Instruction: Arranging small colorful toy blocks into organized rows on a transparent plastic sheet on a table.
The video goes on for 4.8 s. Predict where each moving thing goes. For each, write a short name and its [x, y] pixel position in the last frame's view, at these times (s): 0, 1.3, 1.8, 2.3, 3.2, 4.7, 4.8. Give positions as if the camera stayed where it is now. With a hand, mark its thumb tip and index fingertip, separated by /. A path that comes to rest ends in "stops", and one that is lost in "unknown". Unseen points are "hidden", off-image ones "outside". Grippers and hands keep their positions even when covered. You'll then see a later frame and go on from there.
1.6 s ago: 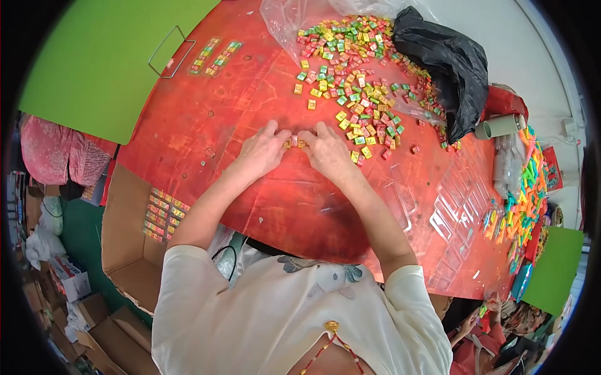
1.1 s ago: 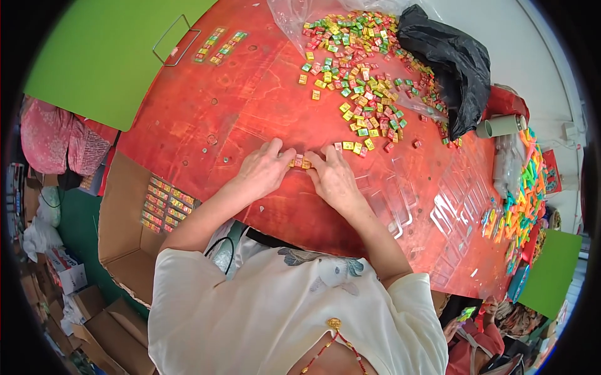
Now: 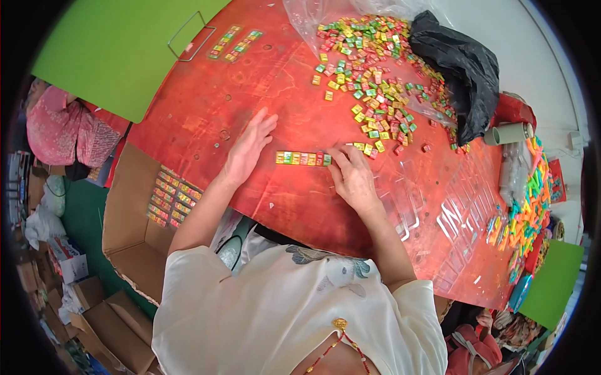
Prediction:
row of colorful blocks in clear tray: [303, 158] [309, 162] [261, 64] [251, 46] stops
left hand: [253, 125]/[264, 110] [311, 171]/[311, 147] [271, 76]/[269, 61] [265, 56]/[263, 42] [348, 123]/[357, 105] [289, 151]/[289, 132] [283, 147]/[281, 130]
right hand: [331, 166]/[329, 152] [327, 169]/[329, 144] [340, 162]/[343, 139] [352, 171]/[352, 151] [356, 125]/[362, 109] [320, 163]/[324, 151] [309, 162]/[316, 148]

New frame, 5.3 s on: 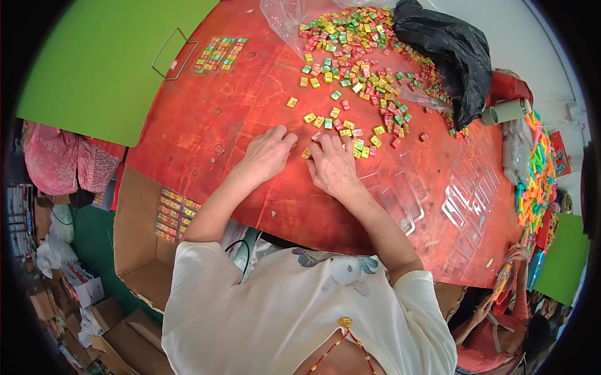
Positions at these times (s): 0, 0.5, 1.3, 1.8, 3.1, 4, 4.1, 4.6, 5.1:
row of colorful blocks in clear tray: hidden hidden hidden hidden [315, 146] [312, 147] [314, 147] [314, 146] [310, 181]
left hand: [287, 151]/[293, 137] [300, 162]/[297, 149] [295, 158]/[292, 146] [300, 156]/[300, 139] [307, 160]/[307, 142] [296, 161]/[301, 134] [299, 161]/[302, 134] [305, 154]/[304, 144] [300, 189]/[303, 168]
right hand: [311, 162]/[312, 147] [327, 164]/[330, 153] [311, 152]/[309, 141] [329, 161]/[328, 142] [342, 140]/[338, 129] [320, 177]/[318, 163] [327, 159]/[326, 141] [329, 149]/[324, 141] [325, 184]/[320, 166]

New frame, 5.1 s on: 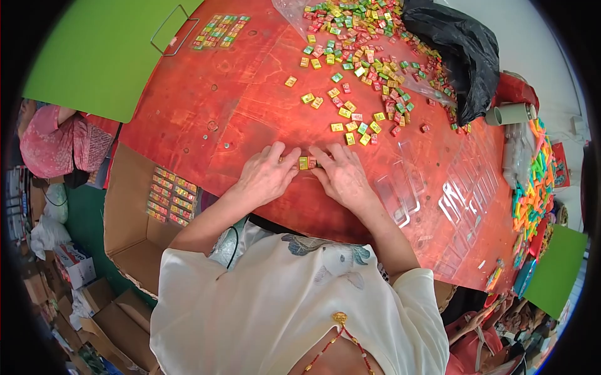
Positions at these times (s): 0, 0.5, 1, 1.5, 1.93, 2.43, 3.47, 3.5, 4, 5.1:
row of colorful blocks in clear tray: [303, 163] [299, 161] [296, 152] [298, 153] [296, 143] [255, 81] [236, 29] stops
left hand: [293, 171]/[297, 150] [298, 185]/[296, 146] [303, 167]/[311, 149] [301, 167]/[308, 151] [299, 161]/[302, 132] [263, 93]/[265, 80] [309, 92]/[319, 80] [308, 97]/[319, 86] [281, 120]/[281, 104] [316, 104]/[322, 89]
right hand: [319, 168]/[315, 149] [318, 170]/[315, 154] [331, 138]/[335, 133] [320, 152]/[323, 141] [322, 147]/[322, 139] [340, 150]/[340, 141] [332, 103]/[331, 86] [331, 107]/[328, 90] [315, 119]/[320, 108] [332, 132]/[334, 116]

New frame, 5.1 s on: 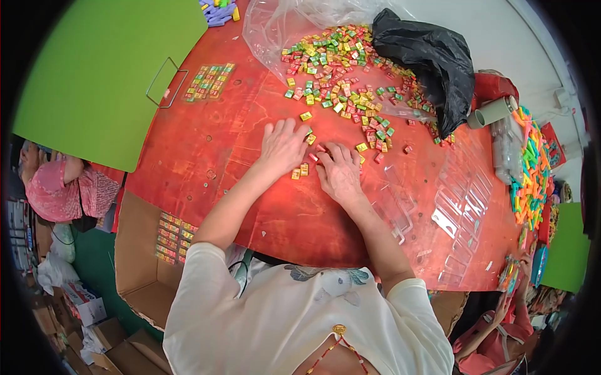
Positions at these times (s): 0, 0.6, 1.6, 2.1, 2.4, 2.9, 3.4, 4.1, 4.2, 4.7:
left hand: [302, 144]/[306, 128] [280, 162]/[281, 150] [285, 183]/[285, 167] [294, 182]/[292, 167] [294, 181]/[292, 167] [293, 182]/[290, 165] [291, 181]/[289, 166] [287, 186]/[285, 170] [290, 187]/[287, 169] [292, 184]/[291, 168]
right hand: [321, 167]/[320, 153] [316, 155]/[311, 140] [306, 174]/[305, 160] [329, 164]/[333, 155] [324, 168]/[326, 160] [358, 162]/[359, 156] [350, 173]/[352, 164] [305, 179]/[299, 166] [305, 181]/[298, 168] [343, 185]/[347, 170]

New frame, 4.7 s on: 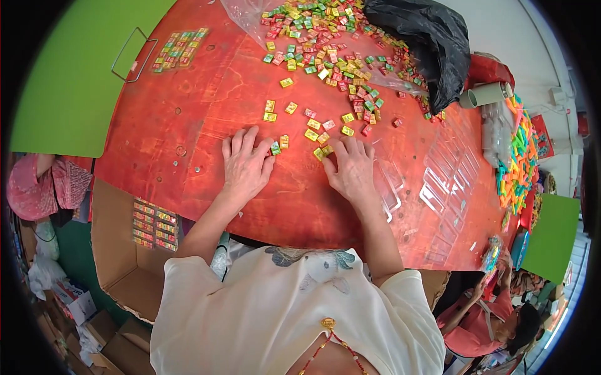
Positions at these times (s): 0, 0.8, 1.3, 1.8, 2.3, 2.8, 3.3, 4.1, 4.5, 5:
row of colorful blocks: [275, 148] [276, 147] [274, 151] [268, 149] [271, 148] [269, 149] [269, 150] [274, 149] [274, 149] [286, 173]
clear plastic tray: hidden [369, 199] [348, 203] [326, 206] [296, 195] stops
left hand: [271, 158]/[270, 141] [272, 159]/[271, 140] [244, 172]/[238, 137] [244, 172]/[245, 142] [253, 168]/[248, 140] [253, 168]/[247, 140] [254, 169]/[248, 142] [254, 170]/[251, 144] [259, 165]/[256, 143] [267, 185]/[271, 170]
right hand: [327, 159]/[331, 143] [296, 145]/[294, 130] [333, 160]/[332, 141] [332, 212]/[325, 193] [295, 181]/[288, 165] [335, 155]/[341, 144] [326, 137]/[336, 133] [305, 146]/[304, 137] [296, 151]/[290, 134] [307, 173]/[304, 159]

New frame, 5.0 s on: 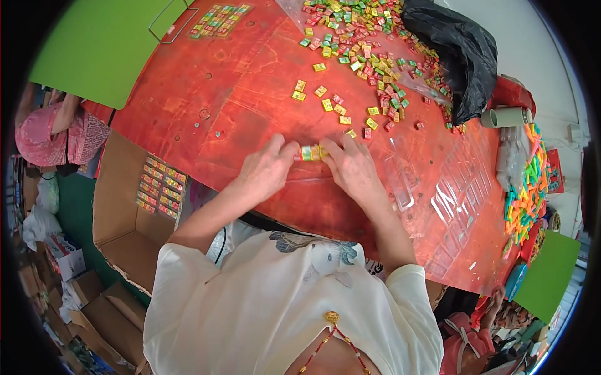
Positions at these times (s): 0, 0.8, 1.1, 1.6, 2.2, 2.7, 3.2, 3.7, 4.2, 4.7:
row of colorful blocks: [306, 153] [315, 175] [317, 170] [313, 166] [234, 18] stops
clear plastic tray: [313, 178] [317, 177] [318, 173] [315, 169] [234, 19] stops
clear plastic tray: [400, 183] [400, 183] [400, 183] [400, 183] [400, 183] [400, 183] [399, 159] [347, 172] [328, 176] [328, 176]
left hand: [284, 162]/[292, 148] [295, 198]/[299, 164] [297, 199]/[299, 160] [306, 178]/[317, 156] [232, 28]/[230, 18] [208, 22]/[204, 14] [343, 138]/[364, 120] [318, 104]/[330, 80] [307, 112]/[312, 84] [308, 124]/[311, 109]
right hand: [327, 157]/[326, 143] [341, 180]/[338, 167] [347, 181]/[345, 168] [343, 181]/[344, 167] [348, 177]/[347, 164] [347, 182]/[348, 169] [389, 163]/[400, 151] [341, 191]/[343, 174] [335, 126]/[346, 119] [335, 123]/[338, 110]

